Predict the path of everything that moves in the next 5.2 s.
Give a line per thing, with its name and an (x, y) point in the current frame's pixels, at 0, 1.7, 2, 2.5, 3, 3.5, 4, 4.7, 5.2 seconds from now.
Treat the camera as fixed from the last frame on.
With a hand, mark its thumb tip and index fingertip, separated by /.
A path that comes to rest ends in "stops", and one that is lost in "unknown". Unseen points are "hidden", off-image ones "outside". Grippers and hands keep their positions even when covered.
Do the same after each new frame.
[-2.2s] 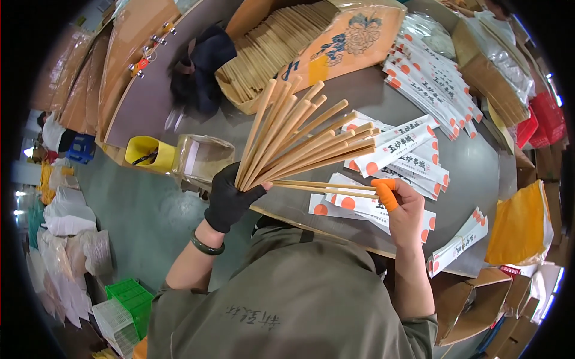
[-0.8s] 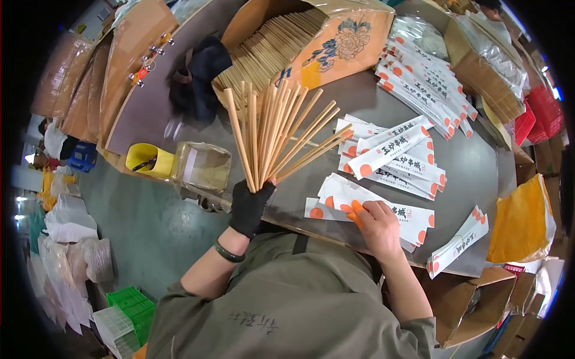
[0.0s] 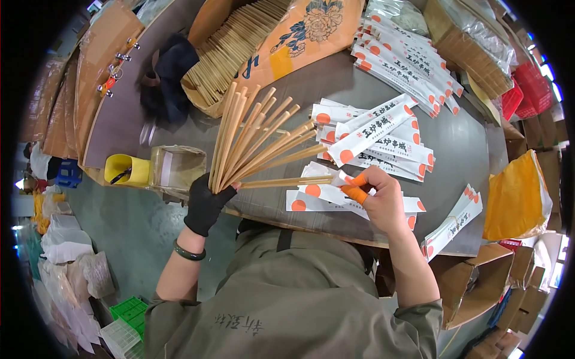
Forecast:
bunch of wooden chopsticks: (250, 142) (249, 130) (288, 104) (274, 117) (251, 129) (279, 111) (266, 113) (252, 129) (283, 105)
white printed chopstick sleeve: (373, 190) (395, 159) stops
white printed chopstick sleeve: hidden (375, 182) (364, 188) (362, 142) stops
white printed chopstick sleeve: hidden hidden hidden (366, 195) (367, 184) (360, 183) (361, 143) stops
white printed chopstick sleeve: hidden hidden hidden hidden hidden hidden (363, 200) (381, 189) (374, 126)
left hand: (238, 185)/(231, 176) (241, 181)/(240, 179) (288, 172)/(291, 161) (269, 161)/(268, 159) (244, 174)/(240, 171) (272, 172)/(274, 162) (263, 157)/(262, 158) (236, 176)/(232, 174) (271, 150)/(269, 150)
right hand: (346, 193)/(351, 189) (350, 180)/(359, 181) (325, 191)/(326, 179) (335, 205)/(334, 194) (345, 186)/(351, 185) (325, 189)/(324, 178) (331, 204)/(331, 195) (351, 188)/(361, 185) (334, 196)/(335, 178)

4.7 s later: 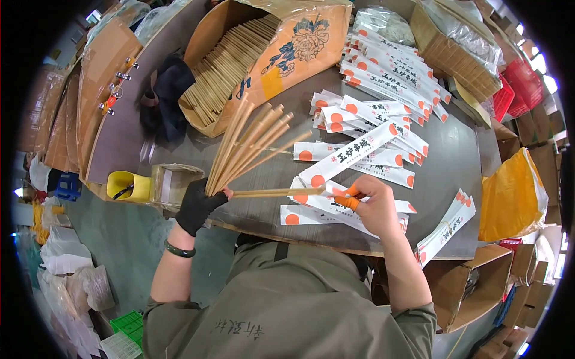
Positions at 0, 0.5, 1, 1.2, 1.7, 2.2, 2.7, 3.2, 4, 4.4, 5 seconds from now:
bunch of wooden chopsticks: (243, 148) (272, 123) (258, 145) (245, 148) (245, 157) (272, 109) (250, 133) (247, 154) (257, 116) (246, 143) (239, 158)
white printed chopstick sleeve: (368, 198) (358, 137) stops
white printed chopstick sleeve: hidden hidden (354, 211) (353, 213) (368, 194) (350, 167) (363, 162) stops
white printed chopstick sleeve: hidden hidden hidden hidden hidden hidden (354, 210) (377, 190) (372, 153) stops
white printed chopstick sleeve: hidden hidden hidden hidden hidden hidden hidden hidden (354, 204) (356, 208) (374, 190)
left hand: (230, 193)/(226, 191) (262, 167)/(261, 167) (247, 187)/(246, 187) (241, 191)/(237, 191) (230, 198)/(229, 194) (276, 160)/(283, 158) (247, 175)/(250, 174) (234, 197)/(237, 195) (257, 163)/(261, 157) (241, 182)/(244, 177) (228, 191)/(227, 182)
right hand: (340, 200)/(350, 197) (324, 208)/(324, 192) (317, 214)/(321, 208) (315, 216)/(317, 213) (338, 193)/(348, 192) (322, 172)/(321, 160) (318, 212)/(323, 206) (345, 183)/(352, 183) (319, 211)/(317, 197) (326, 201)/(332, 197) (346, 184)/(355, 186)

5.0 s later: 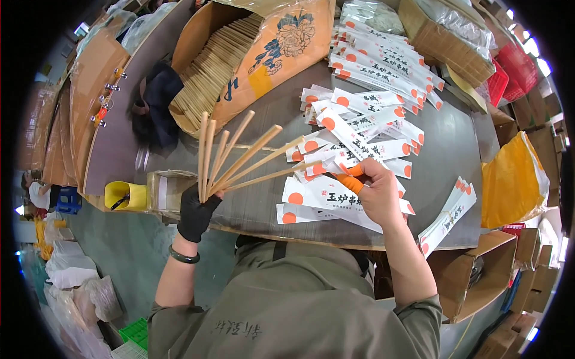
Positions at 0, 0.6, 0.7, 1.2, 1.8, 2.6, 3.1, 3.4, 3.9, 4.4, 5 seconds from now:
bunch of wooden chopsticks: (232, 160) (247, 174) (228, 118) (236, 124) (246, 141) (246, 162) (246, 131) (240, 138) (235, 158) (226, 162) (259, 134)
white printed chopstick sleeve: (370, 183) (368, 180) (356, 179) (354, 126) hidden hidden hidden hidden hidden hidden hidden
white printed chopstick sleeve: hidden hidden hidden hidden (345, 206) (354, 191) (350, 154) stops
white printed chopstick sleeve: hidden hidden hidden hidden hidden hidden (349, 203) (349, 204) (355, 188) (362, 192) (367, 151)
left hand: (223, 193)/(222, 185) (228, 195)/(227, 189) (253, 176)/(257, 175) (244, 164)/(245, 168) (240, 178)/(243, 181) (229, 196)/(229, 189) (239, 170)/(236, 168) (234, 182)/(238, 180) (228, 196)/(231, 197) (217, 200)/(217, 200) (245, 173)/(247, 173)
right hand: (341, 179)/(351, 180) (331, 191)/(335, 183) (309, 191)/(310, 184) (317, 191)/(321, 158) (318, 223)/(313, 212) (322, 200)/(321, 190) (319, 222)/(318, 213) (319, 223)/(319, 212) (333, 189)/(344, 189) (338, 192)/(345, 192) (359, 159)/(360, 152)

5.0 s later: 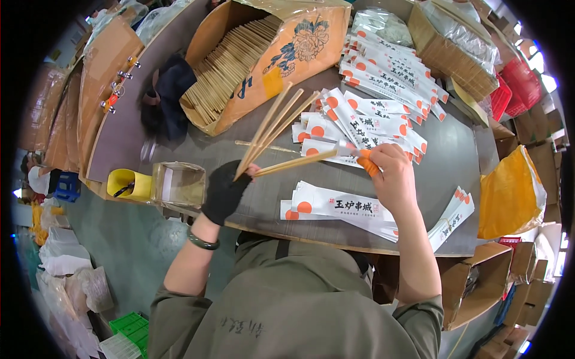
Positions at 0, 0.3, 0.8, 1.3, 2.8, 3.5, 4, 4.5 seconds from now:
bunch of wooden chopsticks: (270, 133) (269, 149) (227, 118) (270, 133) hidden hidden hidden hidden
bunch of wooden chopsticks: hidden hidden hidden hidden hidden (211, 54) (268, 169) (286, 169)
white printed chopstick sleeve: (373, 156) (368, 178) (365, 183) (363, 177) hidden hidden hidden hidden
left hand: (253, 169)/(255, 170) (245, 177)/(243, 177) (282, 159)/(292, 144) (253, 174)/(260, 173) (207, 94)/(205, 95) (234, 65)/(236, 68) (269, 173)/(264, 162) (273, 183)/(273, 176)
right hand: (365, 163)/(366, 156) (349, 182)/(348, 172) (306, 181)/(304, 177) (326, 221)/(324, 213) (360, 141)/(351, 115) (357, 165)/(357, 152) (237, 186)/(253, 134) (248, 173)/(251, 151)

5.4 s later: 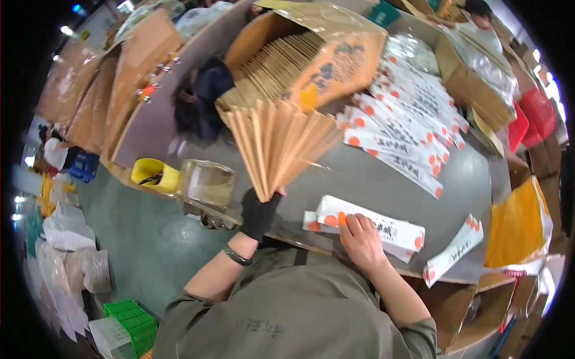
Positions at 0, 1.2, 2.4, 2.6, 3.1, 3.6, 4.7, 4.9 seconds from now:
bunch of wooden chopsticks: (277, 146) (302, 131) (318, 133) (306, 134) (281, 155) (311, 153) (296, 149) (289, 152)
white printed chopstick sleeve: (372, 224) (393, 188) (393, 188) (393, 188) (393, 188) hidden hidden hidden
white printed chopstick sleeve: hidden hidden (379, 213) (380, 181) (380, 181) (380, 181) hidden hidden
white printed chopstick sleeve: hidden hidden hidden (378, 227) (389, 216) (385, 208) (382, 184) (382, 184)
left hand: (282, 192)/(280, 190) (303, 182)/(298, 179) (313, 193)/(312, 186) (301, 178)/(295, 174) (271, 196)/(268, 187) (285, 193)/(280, 184) (291, 188)/(287, 185) (281, 191)/(278, 186)
right hand: (346, 235)/(343, 219) (349, 220)/(353, 203) (337, 212)/(340, 202) (349, 232)/(352, 218) (364, 215)/(369, 215) (359, 207)/(367, 206) (350, 238)/(351, 230) (347, 236)/(349, 230)

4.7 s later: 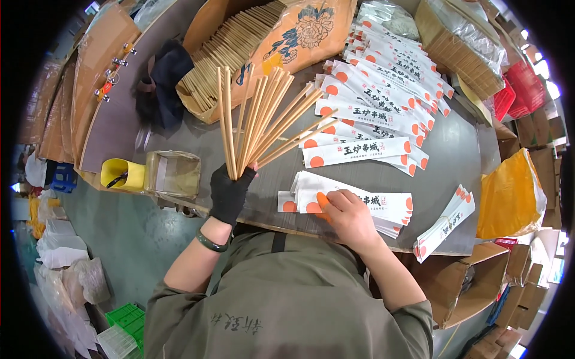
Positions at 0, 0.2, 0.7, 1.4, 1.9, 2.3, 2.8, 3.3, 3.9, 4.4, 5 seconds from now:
bunch of wooden chopsticks: (257, 123) (249, 127) (246, 145) (271, 117) (238, 135) (246, 149) (259, 109) (230, 133) (273, 106) (249, 129) (263, 97)
white printed chopstick sleeve: (356, 203) (357, 201) (369, 193) (362, 145) stops
white printed chopstick sleeve: hidden hidden hidden (356, 204) (358, 206) (368, 196) (357, 155) stops
white printed chopstick sleeve: hidden hidden hidden hidden hidden hidden (355, 202) (370, 190) (358, 172) stops
white printed chopstick sleeve: hidden hidden hidden hidden hidden hidden hidden hidden (351, 201) (360, 205) (349, 187)
left hand: (255, 165)/(251, 163) (245, 170)/(241, 165) (235, 191)/(232, 183) (266, 164)/(264, 163) (233, 177)/(229, 170) (231, 182)/(225, 173) (265, 159)/(262, 156) (231, 181)/(229, 178) (273, 158)/(271, 155) (245, 173)/(243, 173) (272, 161)/(276, 158)
right hand: (326, 213)/(326, 204) (323, 211)/(324, 205) (336, 192)/(345, 192) (325, 213)/(324, 201) (325, 206)/(330, 201) (337, 195)/(344, 192) (323, 214)/(321, 198) (342, 189)/(350, 189) (328, 186)/(332, 165) (334, 198)/(337, 193) (307, 186)/(309, 175)

